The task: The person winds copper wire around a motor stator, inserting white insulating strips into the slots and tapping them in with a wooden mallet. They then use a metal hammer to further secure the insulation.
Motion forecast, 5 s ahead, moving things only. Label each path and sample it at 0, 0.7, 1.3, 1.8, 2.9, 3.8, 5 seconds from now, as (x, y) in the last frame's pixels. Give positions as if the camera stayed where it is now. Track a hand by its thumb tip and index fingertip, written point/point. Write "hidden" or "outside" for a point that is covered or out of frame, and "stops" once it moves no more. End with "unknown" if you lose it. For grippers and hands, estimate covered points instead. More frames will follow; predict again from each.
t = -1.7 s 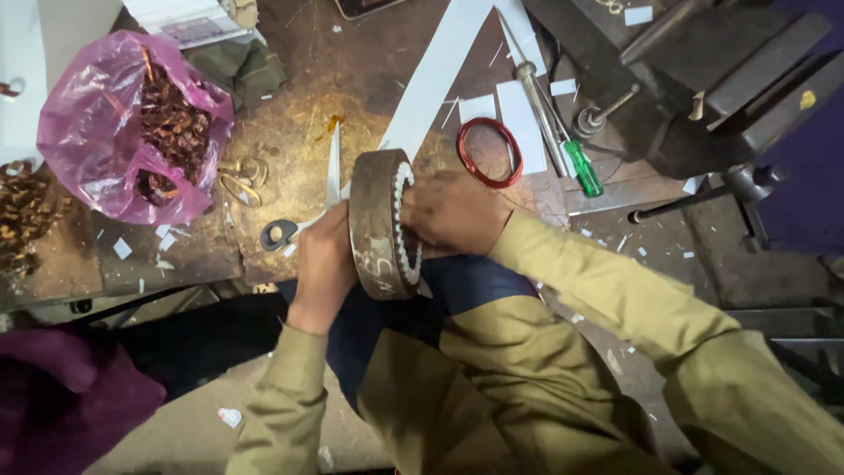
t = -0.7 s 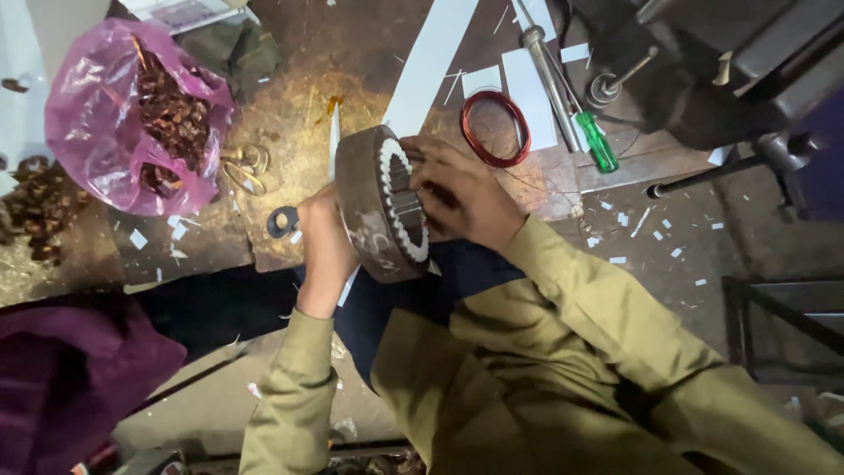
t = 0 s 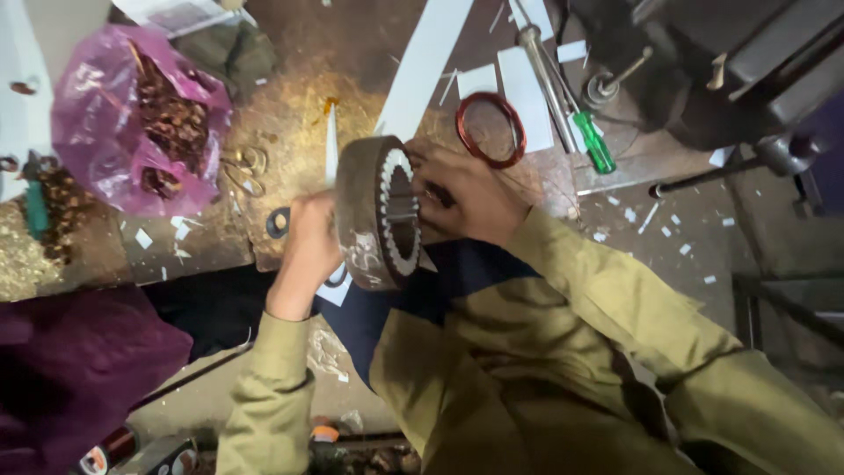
left hand: (359, 213)/(352, 210) (367, 193)/(371, 194) (365, 220)/(363, 199) (371, 224)/(371, 207) (376, 210)/(374, 196) (347, 204)/(350, 190) (316, 313)/(300, 310)
right hand: (422, 206)/(424, 187) (416, 191)/(429, 169) (415, 206)/(415, 189) (402, 223)/(400, 206) (429, 202)/(428, 182) (434, 197)/(440, 177) (342, 312)/(333, 293)

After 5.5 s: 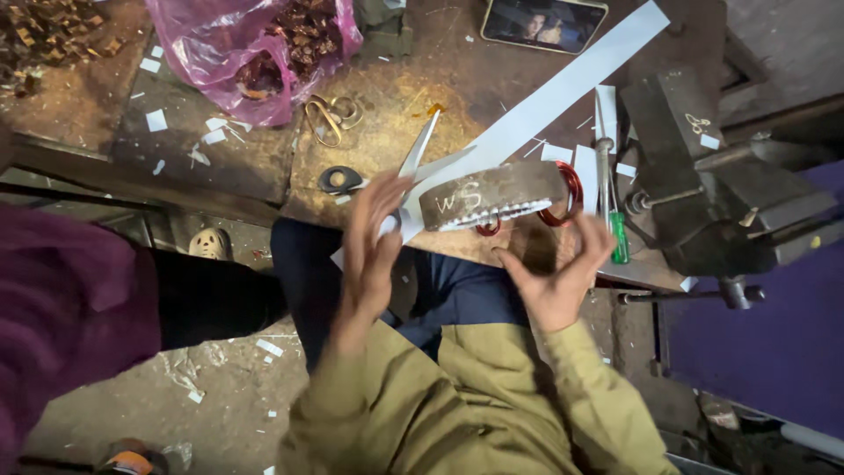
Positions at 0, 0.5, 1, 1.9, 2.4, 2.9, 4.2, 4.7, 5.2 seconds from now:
black-handled scissors: (404, 179) (404, 179) (404, 179) (422, 227) (404, 279) (438, 308) (406, 297) stops
small white insulating paper piece: hidden hidden hidden hidden hidden hidden (338, 258) (357, 264) (353, 266)
left hand: (397, 231)/(390, 167) (446, 171)/(478, 181) (307, 254)/(304, 257) (360, 272)/(364, 274) (355, 274)/(361, 275) (365, 267)/(369, 264) (346, 269)/(348, 268) stops
right hand: (502, 250)/(584, 213) (500, 241)/(581, 175) (458, 296)/(467, 287) (426, 279)/(434, 288) (423, 335)/(391, 333) (478, 356)/(431, 362) (413, 360)/(421, 355) (422, 360)/(433, 347) (425, 358)/(435, 349)

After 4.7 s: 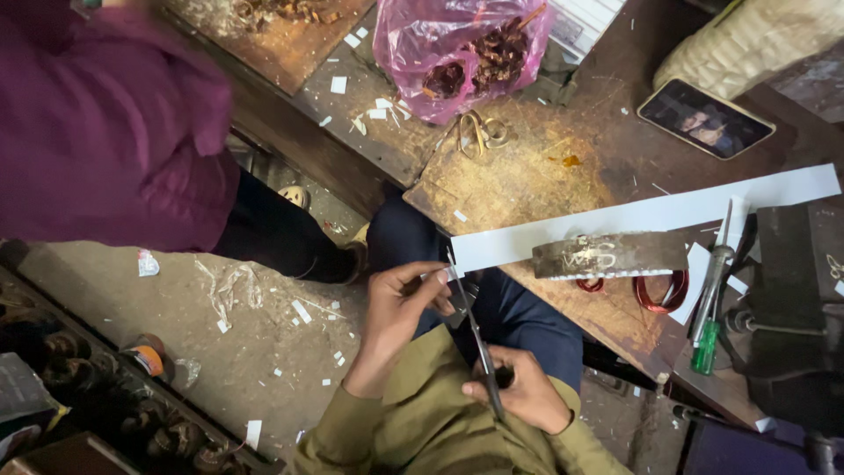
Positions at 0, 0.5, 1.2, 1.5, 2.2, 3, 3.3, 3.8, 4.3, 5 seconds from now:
black-handled scissors: (475, 330) (474, 329) (543, 183) stops
small white insulating paper piece: (452, 273) (450, 274) (489, 334) (507, 361) (543, 382) (611, 326) (616, 290) (610, 288) (606, 290) (600, 286)
left hand: (441, 277)/(448, 271) (442, 275)/(449, 270) (430, 319)/(440, 305) (478, 359)/(502, 349) (539, 383)/(545, 370) (579, 315)/(560, 293) (595, 245)/(606, 219) (600, 263)/(598, 239) (584, 259)/(590, 240) (611, 258)/(607, 215)
right hand: (466, 389)/(479, 381) (468, 389)/(478, 385) (467, 316)/(481, 281) (502, 377)/(508, 356) (540, 389)/(541, 383) (624, 337)/(621, 344) (621, 302)/(632, 310) (615, 294)/(623, 297) (620, 291)/(621, 293) (607, 288)/(604, 292)

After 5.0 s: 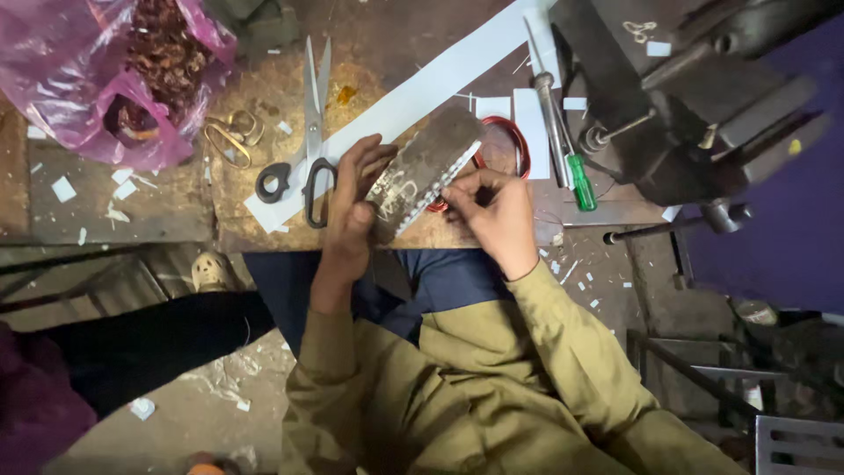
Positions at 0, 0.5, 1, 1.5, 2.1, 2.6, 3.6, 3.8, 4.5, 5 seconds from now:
round metal motor stator: (423, 173) (418, 167) (422, 167) (413, 174) (414, 178) (408, 182) (422, 169) (423, 168) (418, 170) (415, 177)
left hand: (359, 208)/(373, 134) (356, 198)/(376, 132) (345, 187)/(387, 144) (380, 153)/(381, 145) (391, 164)/(398, 154) (394, 161)/(399, 155) stops
right hand: (447, 190)/(450, 194) (444, 189)/(448, 193) (452, 199)/(450, 196) (440, 234)/(447, 218) (442, 223)/(448, 205) (438, 198)/(449, 196) (440, 196)/(448, 197) (442, 197)/(448, 196) (438, 195)/(470, 172) (439, 195)/(467, 168)

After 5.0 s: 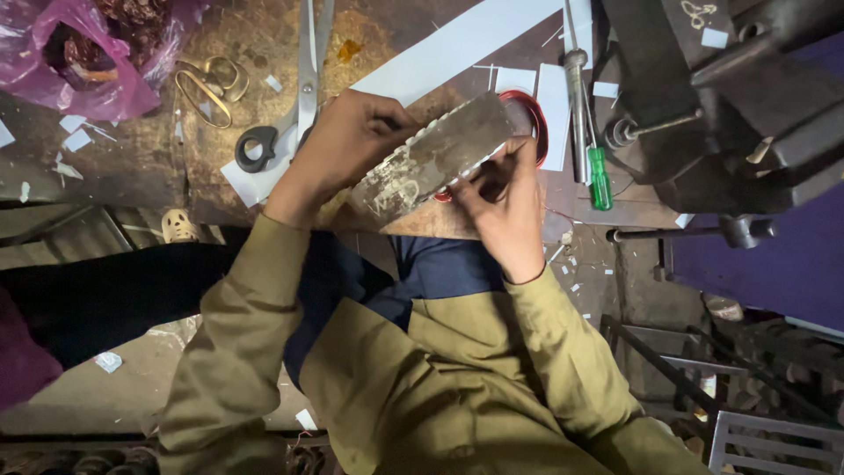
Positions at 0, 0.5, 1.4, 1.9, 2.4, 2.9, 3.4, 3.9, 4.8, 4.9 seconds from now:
round metal motor stator: (433, 160) (431, 160) (452, 144) (469, 134) (468, 130) (457, 154) (443, 156) (463, 143) (467, 134) (460, 138)
left hand: (414, 135)/(419, 129) (410, 138)/(416, 131) (420, 131)/(423, 114) (426, 128)/(423, 110) (422, 127)/(426, 110) (420, 125)/(406, 123) (415, 244)/(409, 131) (419, 224)/(419, 142) stops
right hand: (457, 183)/(494, 156) (454, 186)/(498, 169) (477, 206)/(480, 192) (482, 190)/(482, 175) (479, 196)/(474, 191) (488, 213)/(485, 204) (491, 202)/(478, 178) (489, 198)/(471, 175) (479, 186)/(461, 166) (493, 194)/(477, 177)

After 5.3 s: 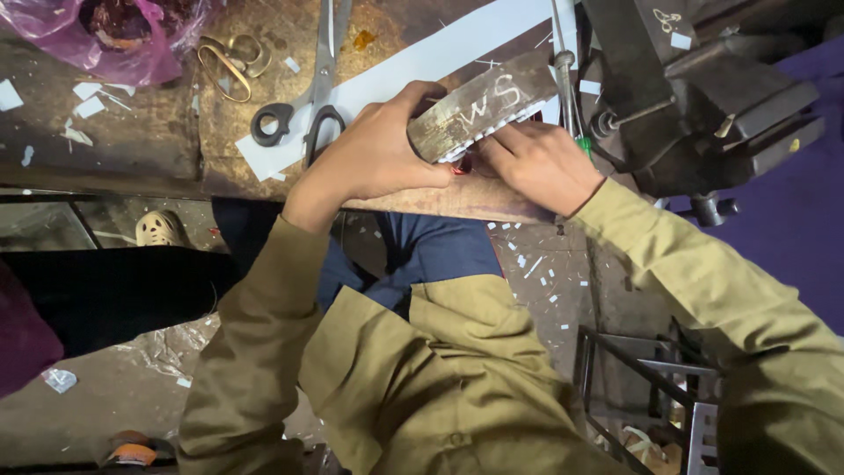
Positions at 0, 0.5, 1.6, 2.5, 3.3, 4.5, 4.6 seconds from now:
round metal motor stator: (481, 108) (484, 109) (480, 106) (471, 118) (472, 117) (442, 132) (442, 132)
small white insulating paper piece: hidden hidden hidden hidden (537, 186) (473, 157) (472, 158)
left hand: (455, 177)/(443, 96) (449, 177)/(450, 101) (444, 173)/(442, 94) (437, 183)/(441, 99) (449, 184)/(430, 98) (419, 225)/(377, 123) (395, 220)/(377, 115)
right hand: (503, 164)/(491, 141) (505, 160)/(489, 145) (494, 143)/(488, 132) (544, 202)/(529, 202) (552, 197)/(556, 194) (489, 164)/(496, 162) (486, 161)/(495, 158)

